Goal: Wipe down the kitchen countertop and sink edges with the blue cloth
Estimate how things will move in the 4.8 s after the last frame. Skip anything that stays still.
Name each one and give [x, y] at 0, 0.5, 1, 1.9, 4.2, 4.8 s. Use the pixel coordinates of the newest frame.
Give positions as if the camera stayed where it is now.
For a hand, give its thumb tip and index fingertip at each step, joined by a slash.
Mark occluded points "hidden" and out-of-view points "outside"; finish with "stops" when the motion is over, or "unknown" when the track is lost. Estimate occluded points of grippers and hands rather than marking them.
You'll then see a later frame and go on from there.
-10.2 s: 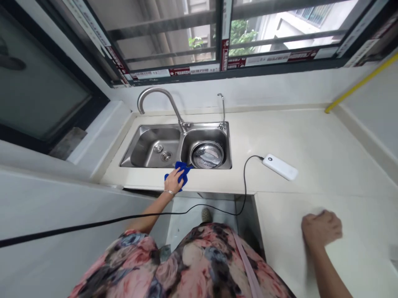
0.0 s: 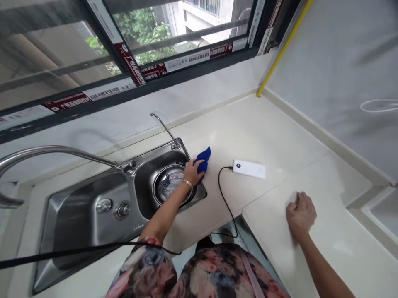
blue cloth: [202, 160] [192, 140] [184, 126] [183, 127] [188, 212] [197, 205]
left hand: [203, 173]/[203, 162] [197, 147]/[192, 140] [188, 130]/[181, 126] [185, 128]/[182, 125] [190, 228]/[191, 215] [198, 217]/[198, 204]

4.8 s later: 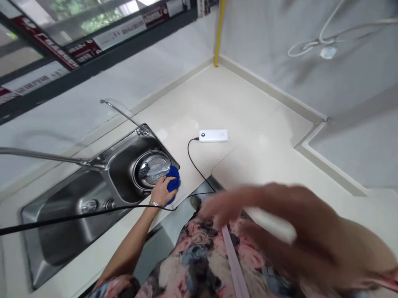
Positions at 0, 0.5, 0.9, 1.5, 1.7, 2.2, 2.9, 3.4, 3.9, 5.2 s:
blue cloth: [172, 180] [169, 147] [184, 138] [183, 159] [183, 156] [184, 151] [174, 147] [183, 154] [228, 158] [212, 162]
left hand: [174, 189]/[173, 179] [173, 154]/[170, 142] [183, 153]/[186, 142] [179, 172]/[185, 162] [181, 171]/[186, 160] [182, 165]/[189, 154] [180, 159]/[179, 147] [184, 156]/[188, 143] [215, 146]/[212, 139] [174, 184]/[168, 179]

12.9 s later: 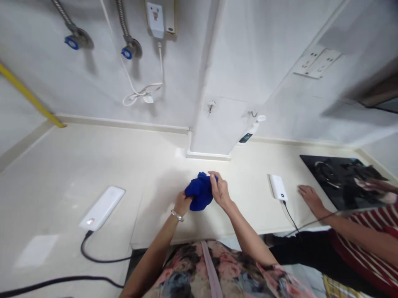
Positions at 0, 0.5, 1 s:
blue cloth: [200, 191] [213, 175] [200, 191]
left hand: [196, 191]/[193, 197] [194, 167]/[191, 167] [191, 182]/[190, 183]
right hand: [212, 174]/[208, 173] [239, 166]/[233, 163] unknown

